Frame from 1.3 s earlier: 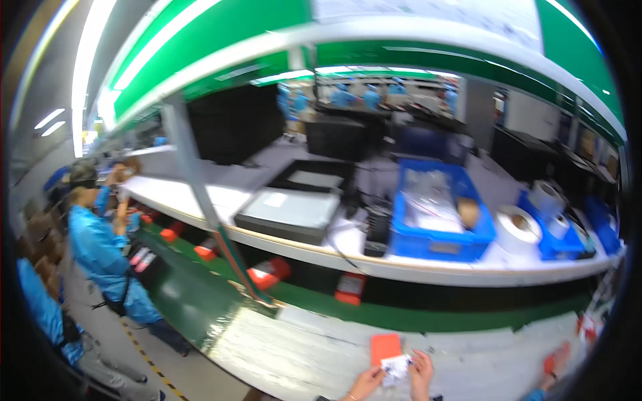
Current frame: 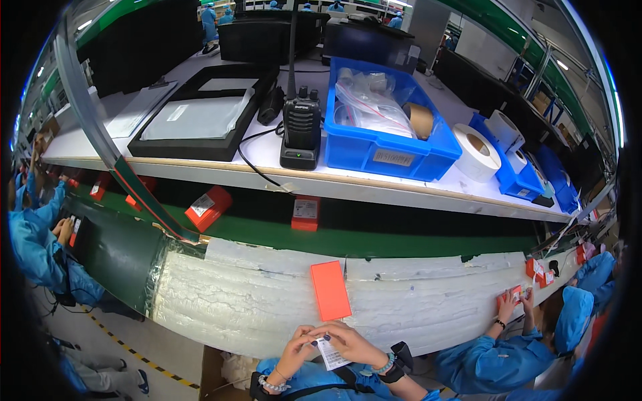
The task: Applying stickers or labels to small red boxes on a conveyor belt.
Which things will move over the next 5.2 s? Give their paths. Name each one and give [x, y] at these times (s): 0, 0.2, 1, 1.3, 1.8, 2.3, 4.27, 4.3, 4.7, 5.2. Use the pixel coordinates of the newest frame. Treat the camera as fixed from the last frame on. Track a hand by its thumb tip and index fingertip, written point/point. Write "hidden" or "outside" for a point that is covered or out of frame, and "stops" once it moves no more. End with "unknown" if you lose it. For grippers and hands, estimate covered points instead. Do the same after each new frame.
white printed label: [332, 352] [325, 347] [344, 309] [333, 307] [334, 309] [324, 302] [340, 304] [342, 304] [346, 305] [330, 308]
label backing paper: hidden hidden [290, 333] [300, 334] [315, 335] [312, 331] hidden hidden hidden [317, 326]
left hand: [316, 347]/[319, 342] [309, 339]/[315, 336] [281, 314]/[292, 319] [313, 317]/[310, 321] [320, 318]/[318, 319] [320, 318]/[315, 316] [318, 301]/[325, 304] [321, 301]/[329, 304] [327, 298]/[334, 298] [326, 299]/[333, 295]
right hand: [332, 340]/[315, 329] [325, 338]/[307, 325] [351, 312]/[341, 298] [337, 300]/[326, 287] [335, 299]/[324, 287] [323, 307]/[322, 285] [346, 302]/[342, 299] [349, 298]/[343, 298] [355, 286]/[357, 294] [347, 293]/[341, 299]

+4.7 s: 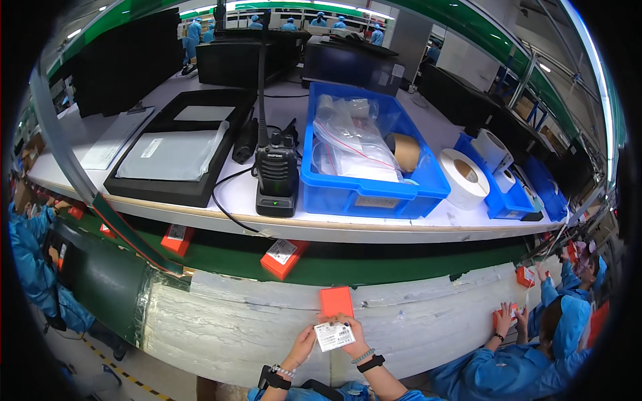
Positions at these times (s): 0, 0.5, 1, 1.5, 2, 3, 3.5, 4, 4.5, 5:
small red box: [337, 308] [337, 308] [337, 308] [337, 308] [337, 308] [337, 308] [368, 309] [503, 315] stops
small red box: [283, 258] [283, 258] [283, 258] [283, 258] [283, 258] [283, 258] [283, 258] [367, 260] [349, 285] [339, 325]
white printed label: [334, 335] [318, 340] [308, 331] [342, 329] [338, 332] [332, 330] [361, 327] hidden hidden hidden
white printed label: [282, 251] [282, 251] [282, 251] [282, 251] [282, 251] [282, 251] [282, 251] [375, 260] [352, 296] [349, 311]
label backing paper: hidden [306, 357] [297, 343] hidden hidden hidden [298, 361] stops
left hand: [315, 328]/[321, 327] [314, 331]/[320, 326] [295, 322]/[299, 322] [320, 335]/[318, 336] [327, 339]/[322, 338] [327, 339]/[322, 338] [297, 331]/[305, 349] [280, 326]/[292, 343] [282, 328]/[293, 347] [288, 331]/[299, 341]
right hand: [342, 317]/[344, 325] [335, 325]/[329, 331] [332, 339]/[324, 326] [344, 325]/[335, 309] [342, 324]/[333, 309] [338, 327]/[331, 313] [355, 324]/[370, 307] [352, 274]/[374, 260] [340, 322]/[355, 299] [346, 320]/[355, 305]

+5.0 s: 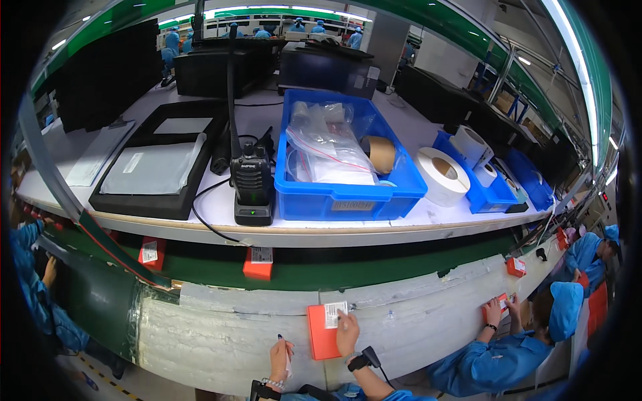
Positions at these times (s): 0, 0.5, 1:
white printed label: [336, 314] [326, 354] [324, 335]
left hand: [279, 337]/[291, 347] [311, 345]/[311, 342] [282, 336]/[286, 335]
right hand: [336, 323]/[343, 308] [330, 344]/[318, 334] [339, 338]/[332, 328]

